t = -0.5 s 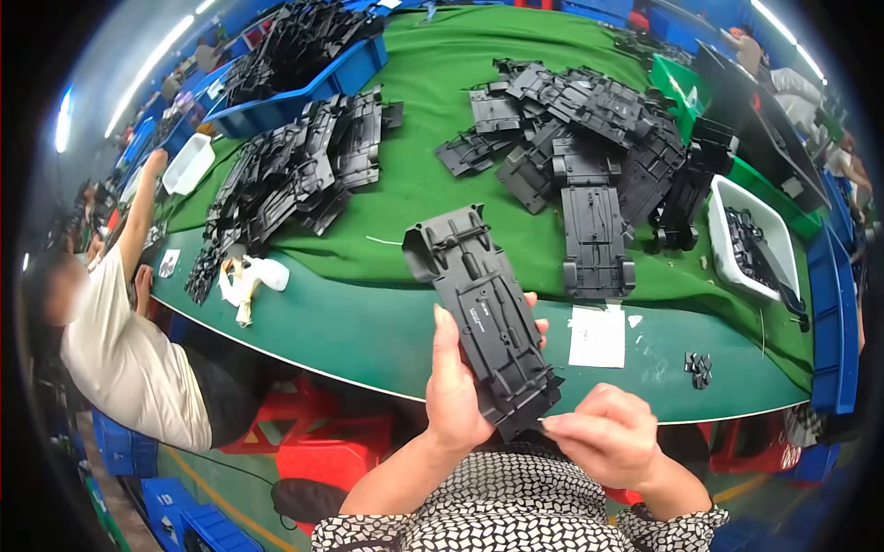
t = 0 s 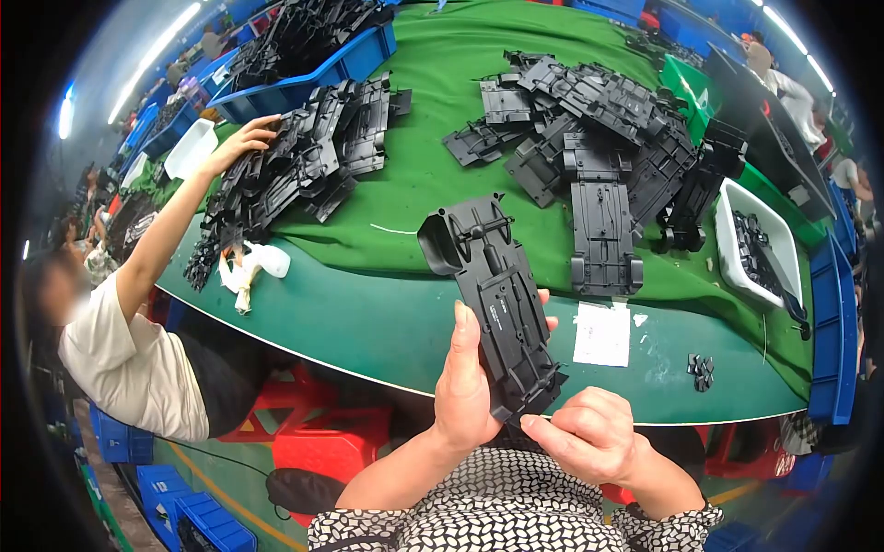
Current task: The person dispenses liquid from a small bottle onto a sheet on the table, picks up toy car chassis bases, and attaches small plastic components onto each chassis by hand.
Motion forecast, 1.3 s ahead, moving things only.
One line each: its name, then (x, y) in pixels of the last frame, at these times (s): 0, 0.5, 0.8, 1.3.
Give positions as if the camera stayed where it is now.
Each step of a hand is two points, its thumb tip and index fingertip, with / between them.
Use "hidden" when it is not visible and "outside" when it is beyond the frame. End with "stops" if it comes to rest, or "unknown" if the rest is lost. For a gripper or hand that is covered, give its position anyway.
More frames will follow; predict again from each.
black plastic toy car chassis: (499, 306) (502, 306) (502, 307) (479, 301)
left hand: (446, 305)/(521, 284) (452, 309)/(523, 284) (456, 309)/(524, 286) (433, 328)/(494, 278)

